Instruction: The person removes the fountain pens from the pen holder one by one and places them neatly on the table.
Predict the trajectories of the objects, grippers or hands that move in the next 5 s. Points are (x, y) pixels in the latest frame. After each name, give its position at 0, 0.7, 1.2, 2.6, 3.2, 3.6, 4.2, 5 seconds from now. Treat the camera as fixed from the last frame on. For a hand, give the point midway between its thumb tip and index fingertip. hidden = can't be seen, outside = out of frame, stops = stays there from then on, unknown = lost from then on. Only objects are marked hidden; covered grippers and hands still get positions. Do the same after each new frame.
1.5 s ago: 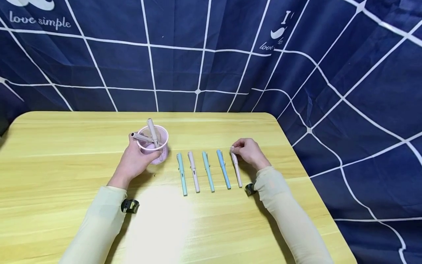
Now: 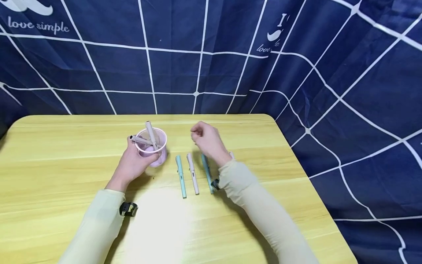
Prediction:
pale pink fountain pen: (152, 136) (152, 136) (151, 137) (159, 128) (169, 122) (186, 123) (195, 130) (210, 139)
right hand: (198, 133) (155, 122) (152, 123) (163, 110) (179, 101) (194, 102) (203, 108) (216, 118)

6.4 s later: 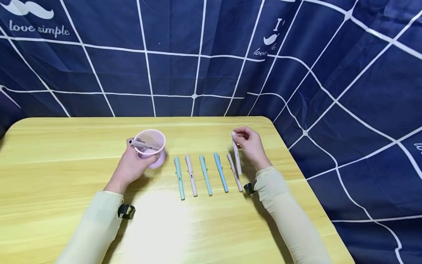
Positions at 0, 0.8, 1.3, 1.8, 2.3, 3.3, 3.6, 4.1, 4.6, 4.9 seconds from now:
pale pink fountain pen: (237, 154) (249, 165) (251, 169) stops
right hand: (239, 133) (252, 147) (252, 152) (248, 155) (249, 155) (248, 140) (226, 133) (172, 134) (145, 139) (139, 140)

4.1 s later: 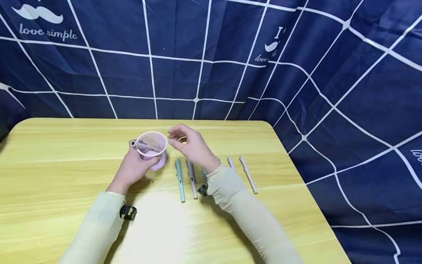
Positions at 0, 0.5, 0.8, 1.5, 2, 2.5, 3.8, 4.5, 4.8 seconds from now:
pale pink fountain pen: (145, 147) (145, 147) (143, 145) (142, 146) (143, 143) (144, 141) (177, 132) (207, 139) (218, 141)
right hand: (174, 137) (148, 141) (141, 142) (140, 146) (143, 142) (145, 137) (184, 117) (215, 120) (227, 121)

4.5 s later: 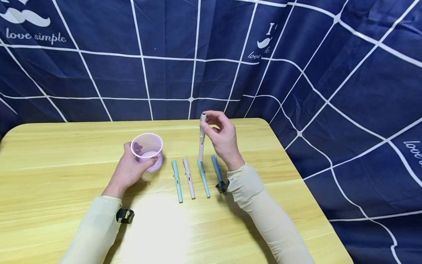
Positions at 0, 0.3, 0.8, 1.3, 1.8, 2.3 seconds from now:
pale pink fountain pen: (202, 138) (213, 140) (236, 145) (252, 157) (257, 168) (256, 172)
right hand: (208, 119) (221, 120) (240, 126) (253, 138) (257, 151) (256, 156)

